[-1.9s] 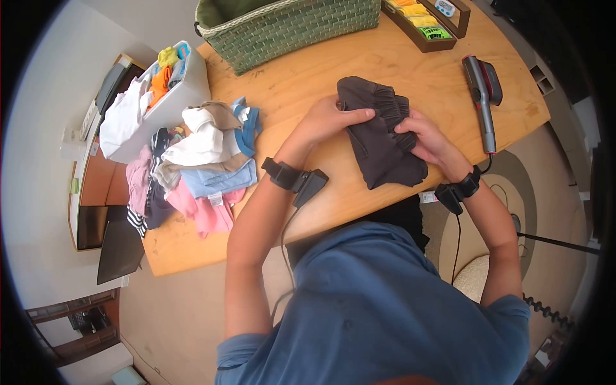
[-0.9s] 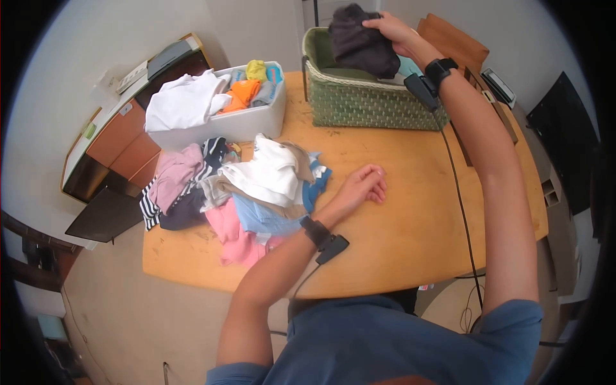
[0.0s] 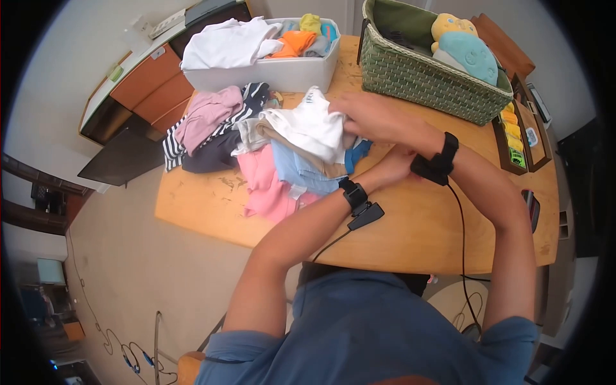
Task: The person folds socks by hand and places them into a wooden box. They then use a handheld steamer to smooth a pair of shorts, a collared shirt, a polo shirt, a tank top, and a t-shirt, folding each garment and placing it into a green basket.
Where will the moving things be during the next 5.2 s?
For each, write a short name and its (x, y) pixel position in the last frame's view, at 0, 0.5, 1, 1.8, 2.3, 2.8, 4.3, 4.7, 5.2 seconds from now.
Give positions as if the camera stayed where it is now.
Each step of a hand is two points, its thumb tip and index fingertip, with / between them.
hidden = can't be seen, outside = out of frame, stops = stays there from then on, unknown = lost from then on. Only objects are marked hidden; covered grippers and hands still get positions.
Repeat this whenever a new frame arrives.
white shirt with tan sleeves: (310, 130) (456, 85) (499, 163) (437, 216) (409, 204) (490, 219) (412, 215) stops
left hand: (427, 155)/(428, 162) (428, 155)/(429, 164) (500, 145)/(499, 123) (405, 197)/(389, 196) (427, 171)/(432, 162) (475, 138)/(486, 119) (413, 168)/(419, 154) (401, 163)/(410, 147) (404, 135)/(404, 125)
right hand: (343, 130)/(332, 109) (495, 14)/(469, 8) (522, 122)/(508, 100) (499, 253)/(496, 242) (454, 263)/(458, 252) (570, 242)/(570, 232) (502, 211)/(505, 198) (511, 210)/(514, 197) (476, 234)/(481, 219)

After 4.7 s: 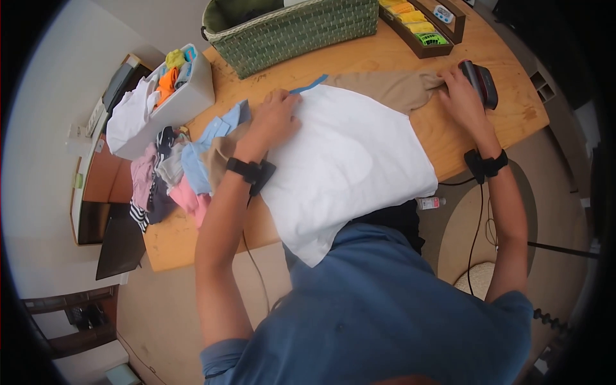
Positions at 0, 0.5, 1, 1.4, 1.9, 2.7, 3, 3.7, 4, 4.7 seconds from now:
white shirt with tan sleeves: (344, 156) (341, 154) (334, 163) (331, 161) (328, 161) (326, 157) (327, 157) (324, 158) stops
gray and pink handheld steamer: (479, 87) (479, 87) (479, 87) (479, 87) (479, 87) (479, 87) (473, 95) (352, 88) (324, 89) (433, 89)
left hand: (295, 119)/(296, 99) (286, 93)/(283, 85) (335, 156)/(333, 147) (326, 155)/(322, 153) (323, 149)/(317, 107) (315, 145)/(305, 99) (315, 145)/(304, 100) (316, 145)/(303, 101) (316, 146)/(302, 101) (308, 127)/(299, 96)
right hand: (445, 90)/(441, 76) (414, 137)/(414, 119) (410, 211)/(393, 196) (435, 103)/(436, 92) (443, 107)/(445, 100) (472, 92)/(472, 80) (475, 111)/(486, 107) (400, 114)/(395, 113) (347, 107)/(351, 107) (458, 117)/(454, 114)

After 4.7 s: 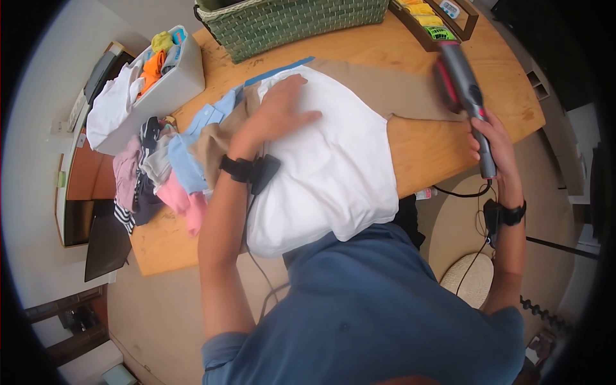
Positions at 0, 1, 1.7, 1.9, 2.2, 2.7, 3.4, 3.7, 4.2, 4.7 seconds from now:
white shirt with tan sleeves: (325, 152) (324, 152) (319, 151) (325, 146) (389, 125) (396, 124) (398, 119) (398, 121) (396, 121) (392, 118)
gray and pink handheld steamer: (464, 91) (483, 92) (498, 86) (498, 86) (498, 86) (498, 86) (493, 83) (493, 82) (457, 77) (393, 160)
left hand: (313, 117)/(303, 83) (303, 108)/(303, 89) (274, 85)/(272, 77) (292, 72)/(287, 63) (291, 86)/(279, 68) (270, 90)/(267, 72) (226, 122)/(224, 112) (212, 124)/(205, 118) (306, 94)/(308, 87) (309, 96)/(311, 86)
right hand: (475, 118)/(470, 114) (491, 127)/(493, 109) (386, 101)/(399, 91) (372, 99)/(375, 95) (429, 56)/(425, 52) (400, 107)/(390, 88) (498, 98)/(506, 86) (494, 102)/(500, 93) (481, 109)/(474, 99) (434, 180)/(427, 167)

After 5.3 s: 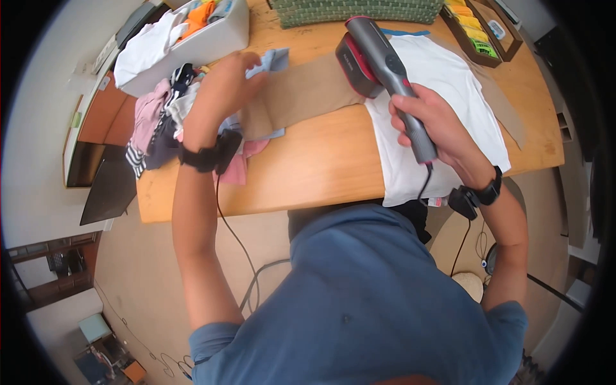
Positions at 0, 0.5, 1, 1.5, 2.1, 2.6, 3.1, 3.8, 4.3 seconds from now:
white shirt with tan sleeves: (428, 111) (425, 104) (433, 114) (394, 122) (413, 138) (434, 132) (427, 135) (424, 132) (417, 137)
gray and pink handheld steamer: (380, 69) (297, 119) (523, 89) (520, 91) (537, 96) stops
left hand: (263, 75)/(255, 64) (252, 99)/(247, 92) (245, 80)/(240, 88) (152, 73)/(156, 63) (508, 67)/(501, 53) (393, 67)/(383, 56) (366, 59)/(362, 52) (352, 65)/(346, 57) (347, 75)/(339, 63)
right hand: (393, 98)/(394, 103) (334, 148)/(331, 143) (527, 123)/(527, 110) (522, 114)/(528, 102) (464, 82)/(454, 67) (516, 82)/(509, 76) (468, 191)/(465, 193) (486, 179)/(478, 173) (456, 189)/(447, 182)

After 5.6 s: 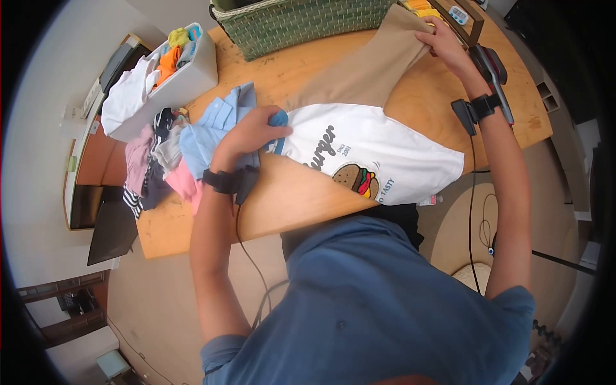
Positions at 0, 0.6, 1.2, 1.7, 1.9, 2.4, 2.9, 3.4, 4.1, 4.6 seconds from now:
white shirt with tan sleeves: (366, 144) (361, 141) (359, 151) (361, 154) (350, 136) (349, 149) (358, 148) (347, 148) (312, 137) outside
left hand: (291, 131)/(277, 128) (286, 117)/(274, 114) (288, 95)/(279, 92) (293, 65)/(280, 54) (296, 45)/(282, 33) (324, 138)/(318, 119) (319, 157)/(322, 118) (295, 147)/(305, 139) (283, 110)/(271, 72) (259, 95)/(262, 82)
right hand: (418, 33)/(417, 27) (393, 4)/outside (450, 198)/(439, 196) (426, 224)/(407, 210) (369, 174)/(348, 148) (371, 136)/(362, 140) (371, 139)/(367, 131) (378, 150)/(382, 132) (308, 114)/(296, 101) outside

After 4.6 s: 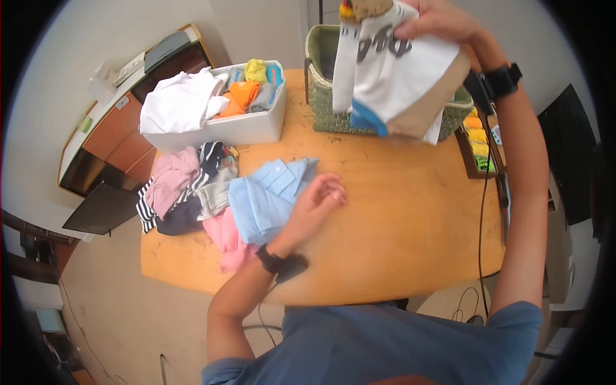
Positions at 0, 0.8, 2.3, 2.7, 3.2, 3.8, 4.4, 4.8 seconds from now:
white shirt with tan sleeves: (399, 72) (343, 66) stops
light blue collared shirt: (268, 197) (268, 197) (388, 241) (389, 238) (396, 238) stops
left hand: (337, 193)/(341, 179) (356, 221)/(357, 217) (395, 216)/(406, 201) (384, 215)/(386, 206) (293, 205)/(294, 198) (301, 214)/(309, 198) (415, 203)/(421, 182) (409, 207)/(412, 173)
right hand: (400, 39)/(379, 30) (326, 108)/(321, 104) (409, 233)/(409, 212) (425, 222)/(422, 209) (473, 211)/(474, 204) (460, 209)/(461, 203) (470, 208)/(471, 209) (488, 216)/(490, 217)

